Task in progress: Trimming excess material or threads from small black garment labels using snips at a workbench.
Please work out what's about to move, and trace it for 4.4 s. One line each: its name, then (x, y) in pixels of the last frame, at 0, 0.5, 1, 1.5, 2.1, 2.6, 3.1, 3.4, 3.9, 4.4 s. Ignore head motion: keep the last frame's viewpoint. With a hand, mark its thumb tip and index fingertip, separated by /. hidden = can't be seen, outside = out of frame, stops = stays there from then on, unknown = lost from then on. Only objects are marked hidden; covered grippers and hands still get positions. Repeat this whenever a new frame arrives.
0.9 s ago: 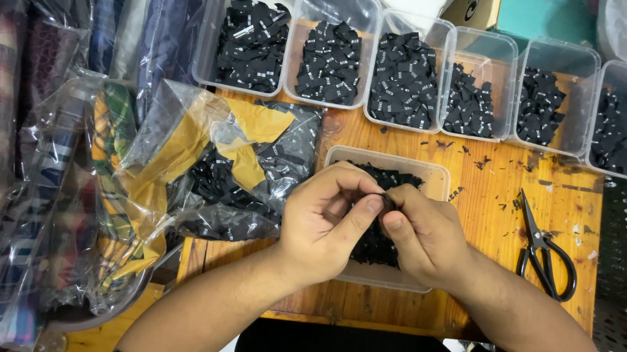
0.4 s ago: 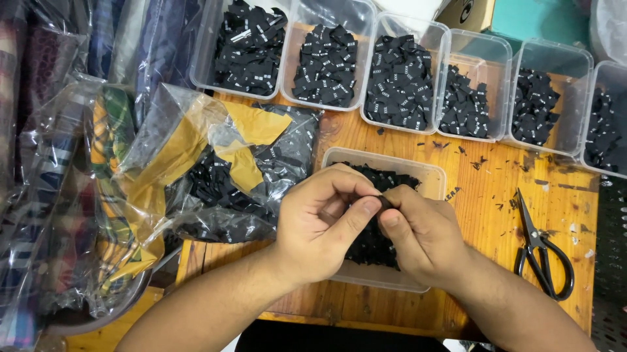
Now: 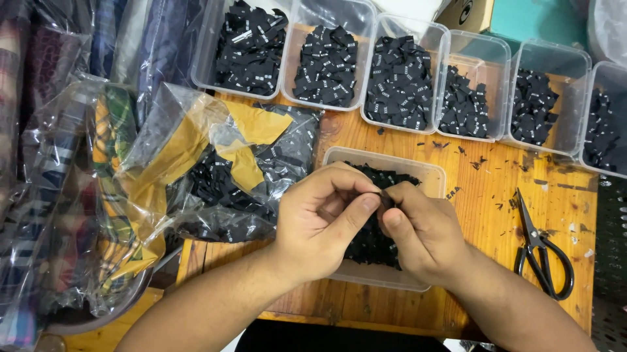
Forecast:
black thread snips: (388, 199) (385, 199) (425, 181) (421, 175) (428, 171) (428, 173) (442, 161) (453, 162) (455, 165) (486, 157)
small black garment label: (380, 195) (381, 195) (377, 195) (381, 192) hidden hidden (365, 150) hidden hidden hidden
left hand: (372, 197)/(372, 195) (372, 197)/(372, 192) (385, 205)/(379, 165) (383, 203)/(377, 162) (384, 201)/(374, 162) (370, 182)/(369, 186) (355, 158)/(354, 157) (308, 103)/(309, 103) (314, 103)/(315, 101) (321, 115)/(338, 95)
right hand: (390, 215)/(382, 216) (386, 214)/(380, 218) (400, 193)/(391, 186) (397, 189)/(398, 198) (406, 184)/(406, 191) (404, 184)/(403, 192) (427, 168)/(414, 152) (430, 171)/(420, 152) (432, 175)/(422, 156) (458, 164)/(449, 146)

